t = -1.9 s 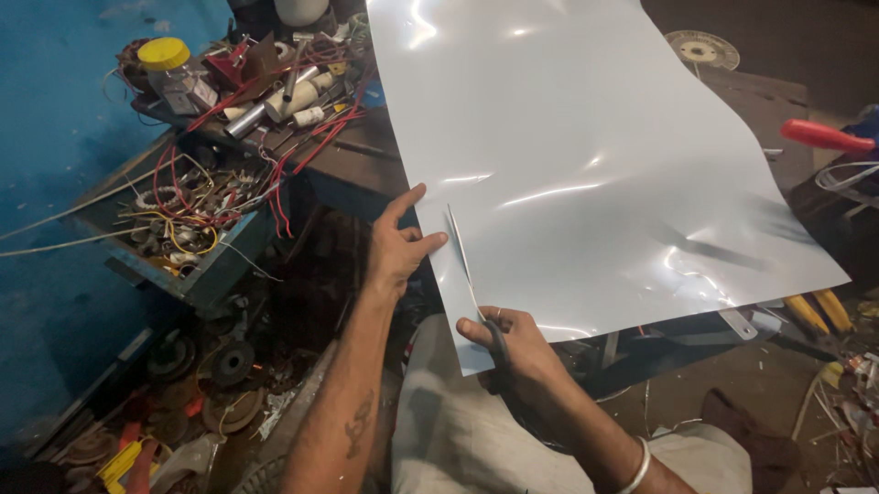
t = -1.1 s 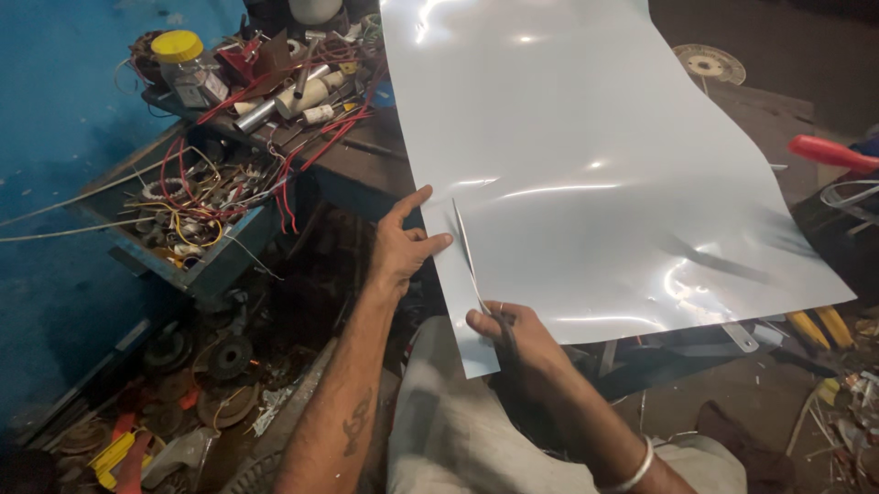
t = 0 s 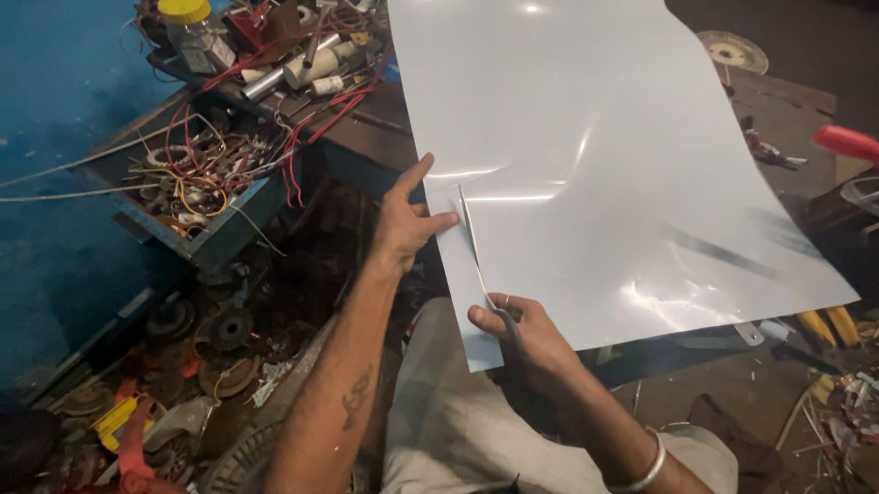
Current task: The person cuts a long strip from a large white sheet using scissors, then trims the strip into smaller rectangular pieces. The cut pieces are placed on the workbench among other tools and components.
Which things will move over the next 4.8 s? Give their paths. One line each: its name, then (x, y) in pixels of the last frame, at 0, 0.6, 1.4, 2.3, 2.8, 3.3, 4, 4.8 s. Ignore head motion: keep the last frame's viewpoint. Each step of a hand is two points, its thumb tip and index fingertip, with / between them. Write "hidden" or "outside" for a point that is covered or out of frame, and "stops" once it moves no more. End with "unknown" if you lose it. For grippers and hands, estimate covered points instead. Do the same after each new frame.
large white sheet: (597, 172) (607, 197) (604, 206) (605, 205) (606, 202) (607, 202) (599, 192) (606, 175)
black-handled scissors: (485, 288) (485, 314) (484, 323) (485, 318) (483, 315) (483, 315) (476, 296) (490, 312)
long white strip: hidden hidden hidden hidden hidden hidden (460, 290) (463, 263)
left hand: (455, 223)/(431, 156) (453, 245)/(441, 210) (458, 245)/(441, 202) (459, 242)/(441, 198) (457, 241)/(440, 197) (457, 240)/(440, 197) (460, 245)/(443, 197) (447, 199)/(436, 143)
right hand: (471, 310)/(462, 315) (475, 339)/(467, 347) (466, 354)/(468, 349) (468, 354)/(472, 346) (468, 348)/(466, 342) (466, 350)/(467, 340) (461, 321)/(456, 319) (460, 320)/(458, 326)

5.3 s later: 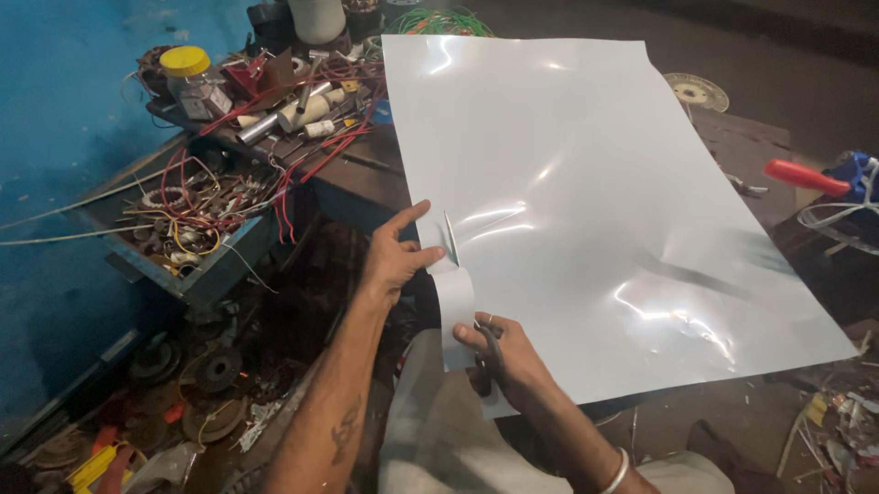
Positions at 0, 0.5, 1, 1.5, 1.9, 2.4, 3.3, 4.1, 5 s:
large white sheet: (591, 220) (593, 220) (589, 238) (602, 260) (604, 261) (603, 262) (610, 281) (604, 281) (613, 287)
black-handled scissors: (478, 322) (472, 318) (466, 334) (466, 331) (459, 322) (458, 319) (459, 333) (451, 337) (448, 310)
long white strip: (452, 295) (446, 298) (439, 317) (439, 311) (431, 318) (429, 313) (429, 306) (407, 320) (448, 379)
left hand: (442, 257)/(428, 204) (441, 258)/(427, 206) (434, 243)/(419, 188) (440, 270)/(422, 212) (440, 270)/(421, 213) (423, 231)/(406, 177) (429, 269)/(409, 210) (412, 232)/(396, 171) (418, 256)/(400, 193)
right hand: (457, 326)/(454, 332) (452, 335)/(453, 335) (453, 357)/(450, 356) (451, 342)/(445, 345) (447, 349)/(445, 346) (442, 353)/(442, 349) (443, 346)/(440, 349) (442, 368)/(440, 362) (439, 346)/(434, 335)

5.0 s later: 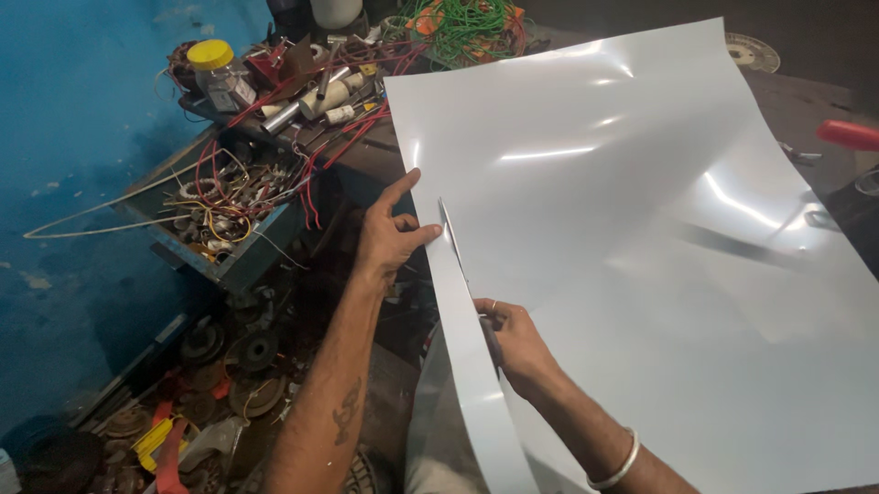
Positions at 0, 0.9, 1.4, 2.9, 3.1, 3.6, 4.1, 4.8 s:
large white sheet: (639, 261) (659, 244) (657, 255) (670, 265) (669, 270) (677, 274) (680, 272) (639, 388)
black-handled scissors: (468, 288) (462, 258) (463, 271) (461, 258) (458, 257) (464, 231) (458, 227) (578, 225)
long white strip: (470, 357) (469, 327) (458, 328) (455, 308) (432, 305) (463, 300) (458, 296) (426, 277)
left hand: (437, 236)/(417, 174) (431, 214)/(408, 150) (431, 217)/(408, 153) (427, 203)/(410, 138) (427, 204)/(410, 138) (443, 223)/(427, 157) (442, 230)/(426, 163) (410, 240)/(394, 196)
right hand: (459, 323)/(455, 313) (456, 282)/(454, 280) (452, 287)/(447, 283) (446, 278)/(442, 269) (443, 283)/(442, 277) (454, 254)/(447, 244) (448, 250)/(446, 238) (557, 230)/(549, 217)

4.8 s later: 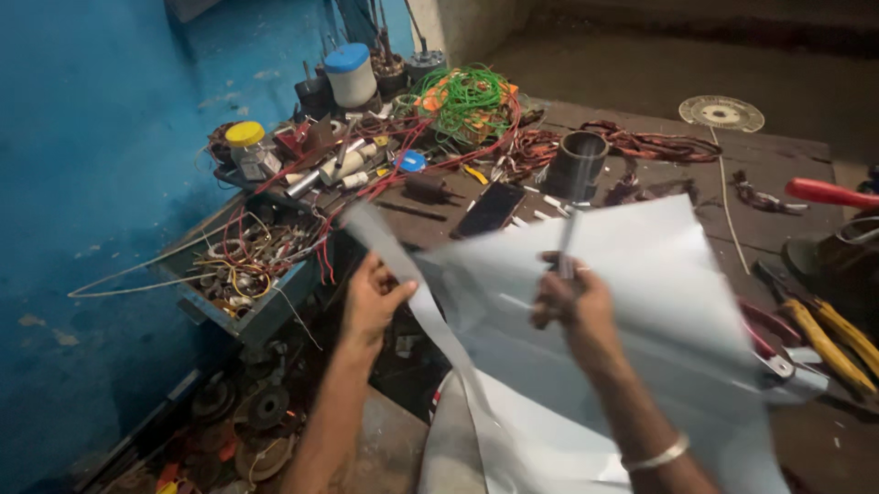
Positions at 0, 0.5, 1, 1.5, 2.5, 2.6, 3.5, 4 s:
black-handled scissors: (566, 268) (759, 390) outside outside stops
long white strip: (433, 322) (412, 326) (427, 315) (525, 322) (539, 344) (542, 345) (605, 353) (610, 376)
small white rectangular piece: hidden hidden (814, 353) (814, 353) hidden hidden hidden (597, 326)
left hand: (417, 288)/(402, 247) (415, 326)/(418, 322) (439, 333)/(446, 317) (525, 337)/(540, 340) (532, 343)/(539, 339) (535, 343)/(540, 338) (596, 358)/(592, 352) (593, 334)/(593, 313)
right hand: (552, 273)/(545, 262) (707, 440)/(731, 410) outside (836, 390)/(817, 361) (796, 359)/(781, 351) (804, 351)/(782, 320) (617, 309)/(627, 294) (616, 339)/(626, 315)

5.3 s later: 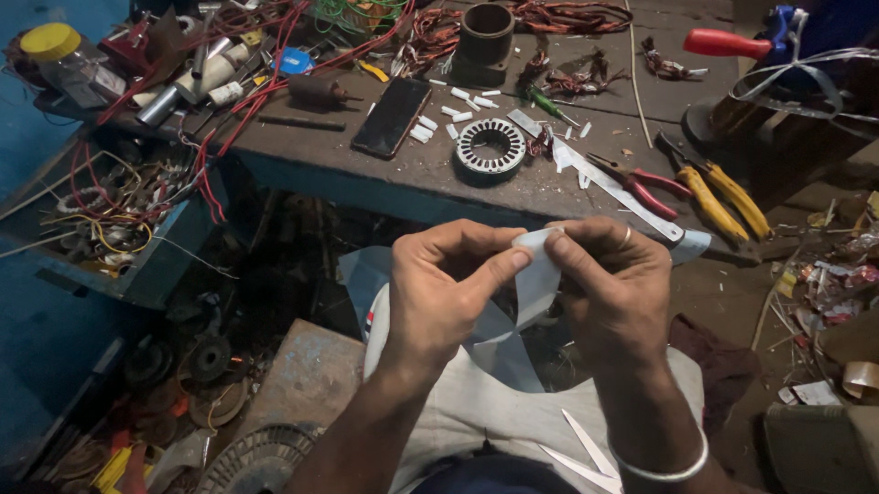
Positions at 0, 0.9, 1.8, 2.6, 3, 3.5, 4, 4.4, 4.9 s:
long white strip: (533, 285) (532, 291) (480, 297) (542, 201) (554, 216) (719, 203) (642, 151) (603, 126) (569, 148)
small white rectangular piece: (530, 242) (526, 246) (397, 230) (367, 61) (407, 126) (450, 195) (486, 253) (451, 229) (462, 216)
left hand: (522, 255)/(524, 238) (519, 263)/(516, 244) (392, 238)/(396, 221) (360, 64)/(368, 46) (361, 87)/(365, 83) (383, 67)/(378, 52) (481, 260)/(485, 237) (452, 231)/(447, 222) (457, 215)/(451, 206)
right hand: (559, 243)/(560, 233) (555, 249)/(555, 236) (558, 388)/(549, 389) (719, 348)/(699, 352) (741, 352)/(720, 354) (699, 235)/(683, 224) (598, 168)/(597, 158) (555, 156)/(551, 149) (473, 201)/(468, 192)

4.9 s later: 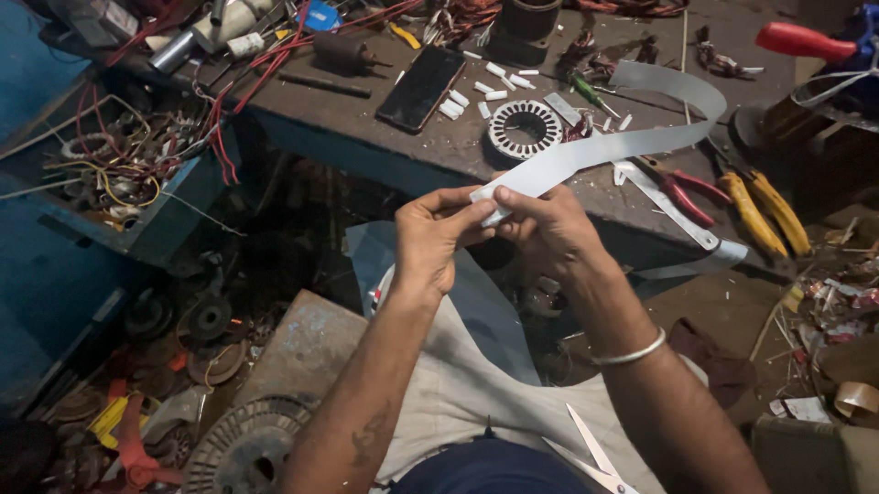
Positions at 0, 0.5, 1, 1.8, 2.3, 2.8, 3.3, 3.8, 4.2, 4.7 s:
black-handled scissors: (597, 464) (597, 464) (597, 464) (597, 464) (579, 422) (556, 369) (527, 300) (526, 292) (524, 290) (528, 233)
long white strip: (618, 145) (619, 141) (620, 140) (610, 143) (613, 146) (629, 148) (629, 144) (625, 145) (626, 145) (637, 122)
small white rectangular piece: (486, 204) (493, 205) (494, 203) (481, 203) (466, 199) (473, 200) (488, 192) (489, 185) (488, 180) (491, 129)
left hand: (485, 205)/(479, 194) (492, 206)/(487, 193) (487, 203)/(486, 194) (480, 201)/(477, 187) (463, 199)/(463, 187) (467, 200)/(467, 186) (481, 194)/(481, 181) (482, 186)/(483, 173) (483, 180)/(484, 168) (485, 127)/(485, 117)
right hand: (505, 192)/(499, 180) (508, 194)/(507, 178) (509, 196)/(508, 179) (556, 270)/(541, 268) unknown

